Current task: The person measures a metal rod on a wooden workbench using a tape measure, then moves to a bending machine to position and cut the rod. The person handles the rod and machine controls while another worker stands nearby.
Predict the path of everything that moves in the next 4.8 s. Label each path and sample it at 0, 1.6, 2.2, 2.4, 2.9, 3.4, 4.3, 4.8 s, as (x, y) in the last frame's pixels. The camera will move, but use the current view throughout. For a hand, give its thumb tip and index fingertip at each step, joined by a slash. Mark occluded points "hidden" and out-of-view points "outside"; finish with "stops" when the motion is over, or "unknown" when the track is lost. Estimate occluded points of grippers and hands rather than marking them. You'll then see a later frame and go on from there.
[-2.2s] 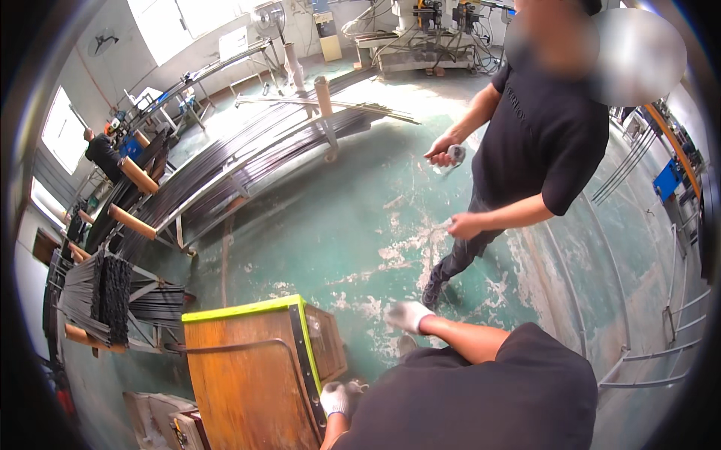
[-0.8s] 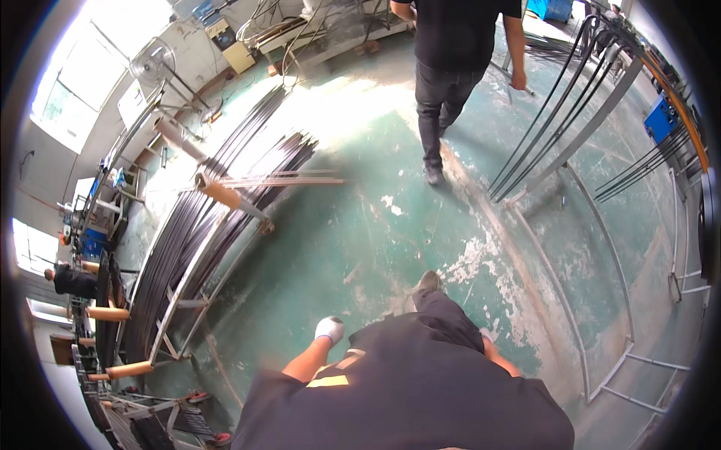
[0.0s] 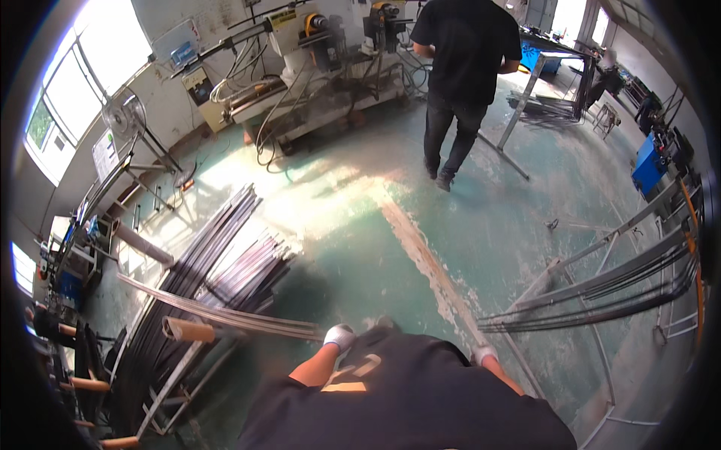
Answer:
left hand: (352, 328)/(352, 328) (358, 107)/(357, 110) (392, 50)/(392, 49) (398, 37)/(398, 35) (402, 23)/(403, 21) (398, 24)/(401, 21) (391, 28)/(391, 26) (397, 27)/(396, 29)
right hand: (468, 346)/(469, 350) (429, 165)/(434, 174) (437, 89)/(438, 94) (436, 95)/(438, 101) (438, 84)/(440, 88) (422, 31)/(423, 30) (409, 27)/(410, 22) (412, 28)/(411, 23)

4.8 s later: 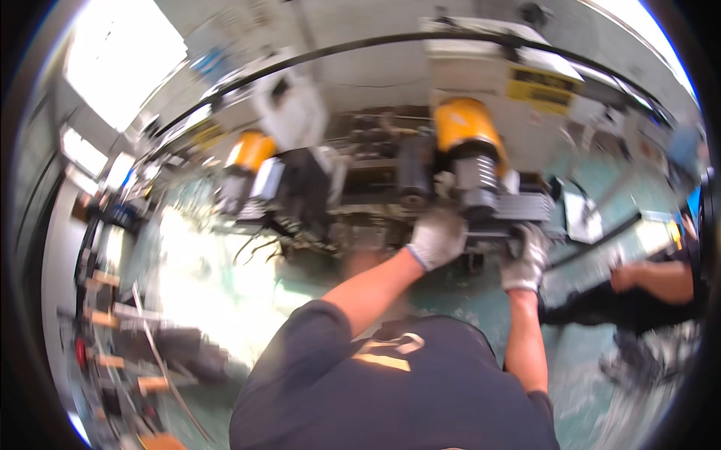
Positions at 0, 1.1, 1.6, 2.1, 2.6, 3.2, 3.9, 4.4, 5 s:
left hand: (462, 227)/(454, 234) (451, 231)/(456, 224) (436, 222)/(453, 209) (437, 221)/(454, 208) (436, 233)/(447, 224) (438, 236)/(442, 231) (440, 235)/(439, 234) stops
right hand: (507, 243)/(518, 226) (504, 244)/(516, 226) (502, 242)/(515, 226) (488, 289)/(493, 286) (481, 296)/(487, 291) (482, 292)/(489, 288) (488, 271)/(505, 252) (492, 251)/(506, 237) (589, 251)/(582, 248)

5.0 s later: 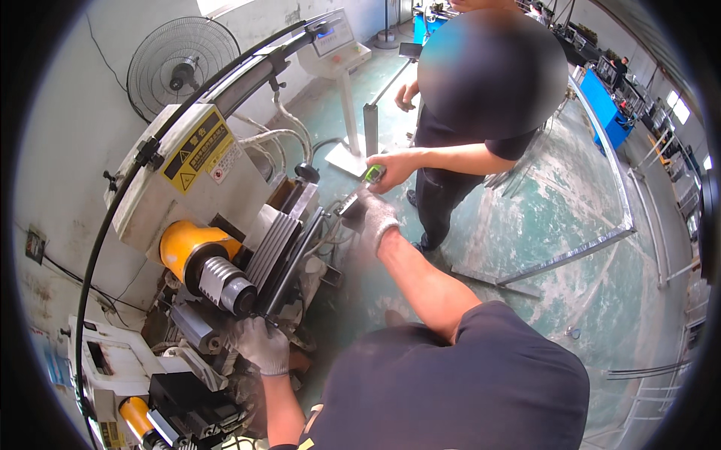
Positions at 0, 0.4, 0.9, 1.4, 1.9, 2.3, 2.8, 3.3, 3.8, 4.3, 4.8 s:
green tape measure: (371, 177) (355, 188) (318, 186) (287, 189) (284, 180) (335, 129) (350, 117) (343, 118) (278, 162) (265, 172) (303, 167)
left hand: (268, 327)/(265, 327) (278, 325)/(274, 322) (316, 295)/(312, 291) (317, 297)/(317, 293) (300, 276)/(294, 269) (289, 258)/(285, 258) stops
right hand: (362, 187)/(356, 192) (341, 216)/(341, 216) (320, 231)/(322, 235) (302, 235)/(309, 237) (304, 237)/(312, 239) (296, 243)/(306, 246) (294, 244)/(303, 249) (294, 244)/(304, 249) (300, 239)/(308, 247) (303, 239)/(312, 242) (298, 240)/(305, 245)

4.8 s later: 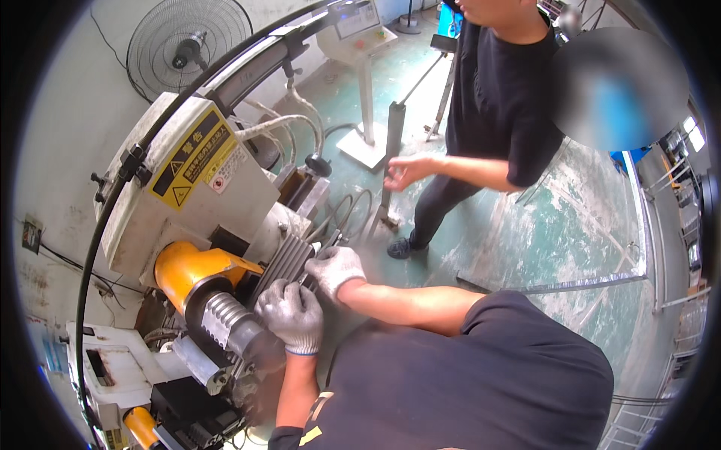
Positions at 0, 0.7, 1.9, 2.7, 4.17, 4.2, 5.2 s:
green tape measure: (333, 241) (339, 253) (401, 292) hidden (345, 270) (345, 270) (350, 275)
left hand: (301, 288)/(298, 288) (319, 282)/(314, 276) (392, 292)/(388, 275) (390, 276)/(387, 265) (296, 308)/(289, 297) (295, 310)/(287, 299) (294, 312)/(283, 310)
right hand: (308, 262)/(316, 265) (345, 236)/(347, 244) (411, 273)/(415, 278) (381, 266)/(383, 269) (374, 239)/(375, 246) (375, 239)/(376, 246) (394, 236)/(397, 241)

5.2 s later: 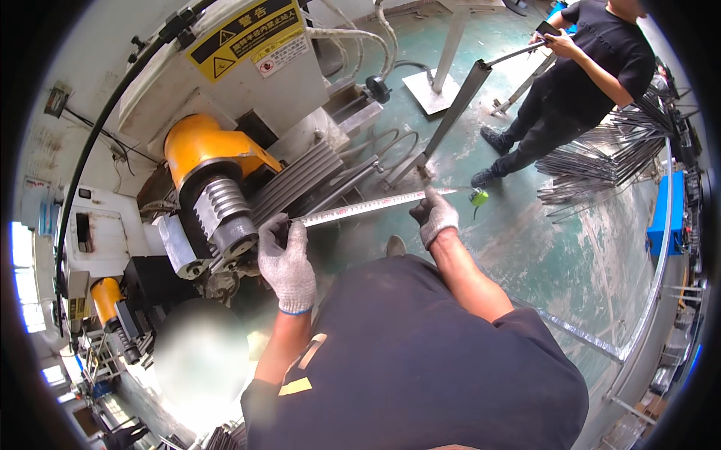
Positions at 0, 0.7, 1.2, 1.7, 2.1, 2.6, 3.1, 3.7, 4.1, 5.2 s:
green tape measure: (370, 206) (379, 207) (381, 204) (376, 206) (362, 214) (367, 217) (369, 217) (373, 216) (383, 195) (396, 165)
left hand: (297, 223)/(287, 217) (310, 241)/(302, 235) (307, 224)/(300, 214) (305, 223)/(298, 214) (302, 221)/(297, 215) (307, 221)/(300, 214) (316, 220)/(312, 215) (330, 217)/(321, 213) (340, 197)/(331, 191) (323, 179)/(319, 164)
right hand: (429, 187)/(428, 193) (422, 182)/(421, 187) (417, 187)/(415, 195) (422, 191)/(417, 194) (406, 204)/(409, 209) (408, 210)/(413, 217) (409, 213)/(414, 220) (412, 213)/(416, 221) (421, 192)/(421, 197) (441, 154)/(441, 158)

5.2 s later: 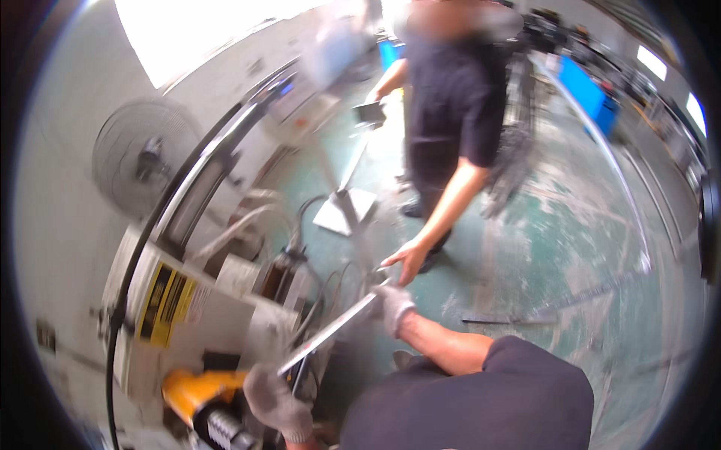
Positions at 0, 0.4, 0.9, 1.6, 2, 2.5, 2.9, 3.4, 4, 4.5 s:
green tape measure: (332, 327) (333, 323) (407, 242) (335, 291) (367, 260) (362, 232) (356, 224) (355, 228) (356, 224) (350, 234)
left hand: (274, 376)/(266, 368) (278, 371)/(271, 368) (293, 355)/(285, 350) (277, 345)/(272, 342) (277, 355)/(274, 352) (287, 347)/(284, 345) (285, 350)/(281, 347) (284, 349)/(280, 347) (281, 356)/(276, 354) (277, 367)/(273, 361)
right hand: (374, 284)/(378, 287) (372, 281)/(374, 285) (335, 314)/(304, 268) (323, 218)/(278, 149) (316, 135)/(301, 100) (363, 304)/(365, 303) (341, 294)/(346, 290) (337, 302)/(342, 296) (314, 283)/(319, 287) (312, 287)/(318, 290)

